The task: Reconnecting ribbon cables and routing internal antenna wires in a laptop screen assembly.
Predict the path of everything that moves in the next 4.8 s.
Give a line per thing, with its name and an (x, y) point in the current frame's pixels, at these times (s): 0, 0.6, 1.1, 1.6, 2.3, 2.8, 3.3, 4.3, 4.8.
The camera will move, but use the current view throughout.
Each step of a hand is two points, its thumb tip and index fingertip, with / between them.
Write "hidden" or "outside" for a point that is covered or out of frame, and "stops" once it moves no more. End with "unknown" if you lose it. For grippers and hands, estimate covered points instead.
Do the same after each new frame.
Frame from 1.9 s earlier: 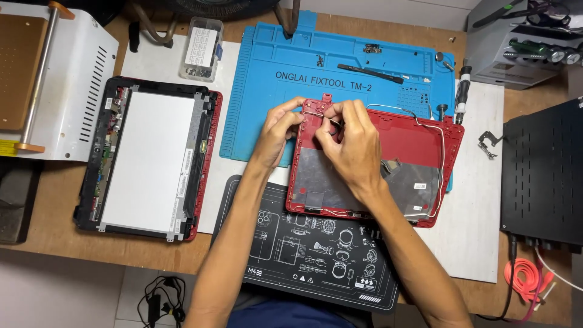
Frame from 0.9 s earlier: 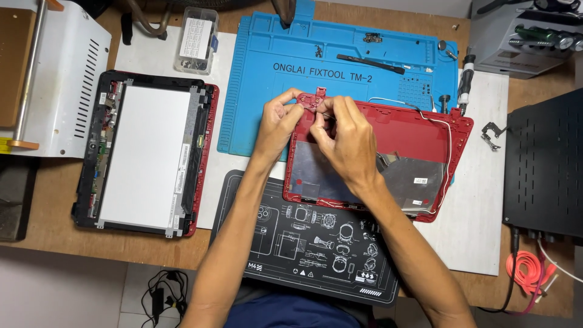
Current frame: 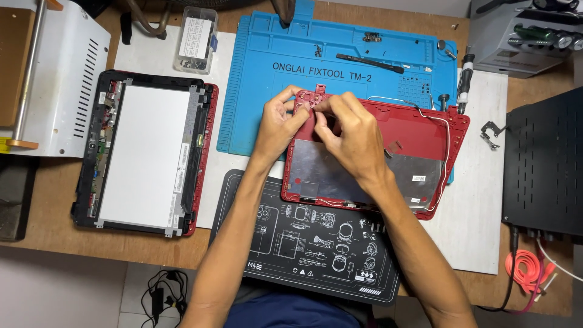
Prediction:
black display ribbon cable: (333, 126) (326, 120) (322, 124) (317, 124) (321, 126) (324, 127) (326, 120) (325, 104) (326, 101)
right hand: (319, 116)/(316, 111) (324, 112)/(319, 105) (323, 115)/(321, 110) (318, 119)/(314, 115) (325, 117)/(322, 108) (337, 117)/(338, 109) (338, 110)/(344, 112) (318, 118)/(331, 114) (331, 107)/(333, 103)

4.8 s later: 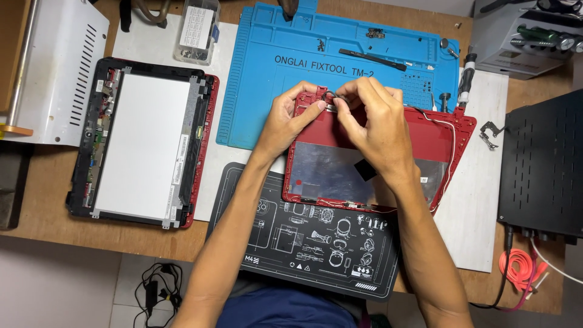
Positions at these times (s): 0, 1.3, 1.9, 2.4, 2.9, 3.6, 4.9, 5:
left hand: (325, 104)/(328, 95) (321, 112)/(325, 104) (324, 110)/(325, 104) (321, 109)/(323, 103) (322, 110)/(324, 105) (321, 106)/(321, 106) (323, 117)/(327, 107) (325, 116)/(327, 108)
right hand: (335, 102)/(337, 98) (336, 105)/(332, 98) (338, 104)/(333, 97) (335, 103)/(329, 99) (335, 102)/(328, 95) stops

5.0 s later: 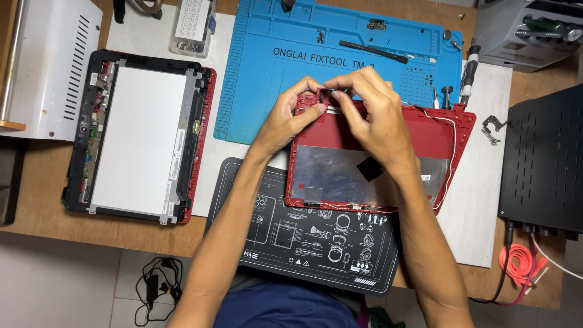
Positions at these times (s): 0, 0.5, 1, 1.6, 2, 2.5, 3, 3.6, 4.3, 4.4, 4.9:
black display ribbon cable: (327, 91) (333, 91) (330, 92) (332, 97) (335, 100) (332, 89) (332, 96) (332, 97) stops
left hand: (324, 109)/(327, 101) (323, 105)/(325, 101) (324, 101)/(323, 102) (323, 97)/(316, 104) (321, 98)/(321, 101) (323, 99)/(322, 102) (323, 99)/(322, 100) (320, 104)/(321, 102) stops
right hand: (334, 92)/(325, 86) (340, 89)/(331, 83) (337, 93)/(330, 90) (331, 122)/(341, 114) (339, 109)/(339, 92) (341, 87)/(338, 86) (338, 119)/(343, 112) (336, 117)/(345, 114) (336, 111)/(337, 106) stops

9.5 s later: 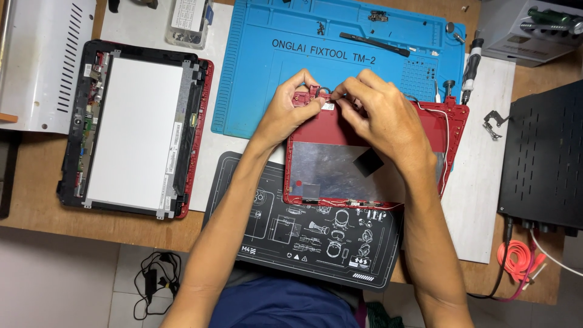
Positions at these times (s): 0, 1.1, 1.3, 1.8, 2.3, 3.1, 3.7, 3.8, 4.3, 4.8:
red laptop screen back cover: (370, 149) (354, 148) (354, 146) (353, 147) (337, 146) (325, 150) (324, 150) (323, 150) (346, 151) (344, 151)
black display ribbon cable: (330, 96) (321, 98) (320, 97) (321, 96) (314, 93) (342, 105) stops
black metal hinge bracket: hidden hidden hidden hidden hidden hidden (422, 135) (424, 134) (393, 72) (377, 89)
left hand: (323, 102)/(318, 96) (304, 95)/(304, 89) (305, 97)/(301, 88) (298, 92)/(303, 82) (277, 79)/(284, 72) (273, 76)/(280, 79) (271, 73)/(279, 76) (269, 73)/(277, 75) (288, 77)/(295, 81) (296, 81)/(299, 86)
right hand: (340, 106)/(340, 101) (334, 106)/(329, 98) (332, 105)/(330, 97) (338, 109)/(332, 95) (326, 100)/(323, 93) (348, 94)/(353, 88) (411, 122)/(423, 136) (416, 121)/(426, 132) (409, 78)/(416, 91) (356, 89)/(365, 92)

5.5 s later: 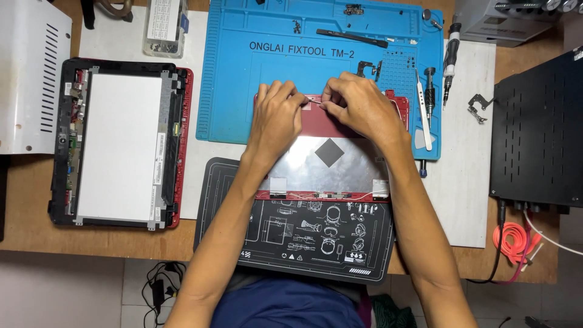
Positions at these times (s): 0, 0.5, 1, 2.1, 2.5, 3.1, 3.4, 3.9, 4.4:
black display ribbon cable: (314, 102) (314, 98) (315, 99) (334, 100) (336, 98) (334, 97) (332, 98) stops
left hand: (296, 102)/(305, 105) (286, 97)/(299, 96) (294, 102)/(304, 104) (306, 105)/(318, 109) (308, 107)/(321, 104) stops
right hand: (326, 107)/(331, 105) (322, 98)/(330, 96) (324, 100)/(323, 97) (347, 103)/(347, 98) (343, 89)/(342, 87) (344, 88)/(342, 85) (342, 93)/(338, 89) (341, 97)/(338, 96) (337, 99)/(340, 100)

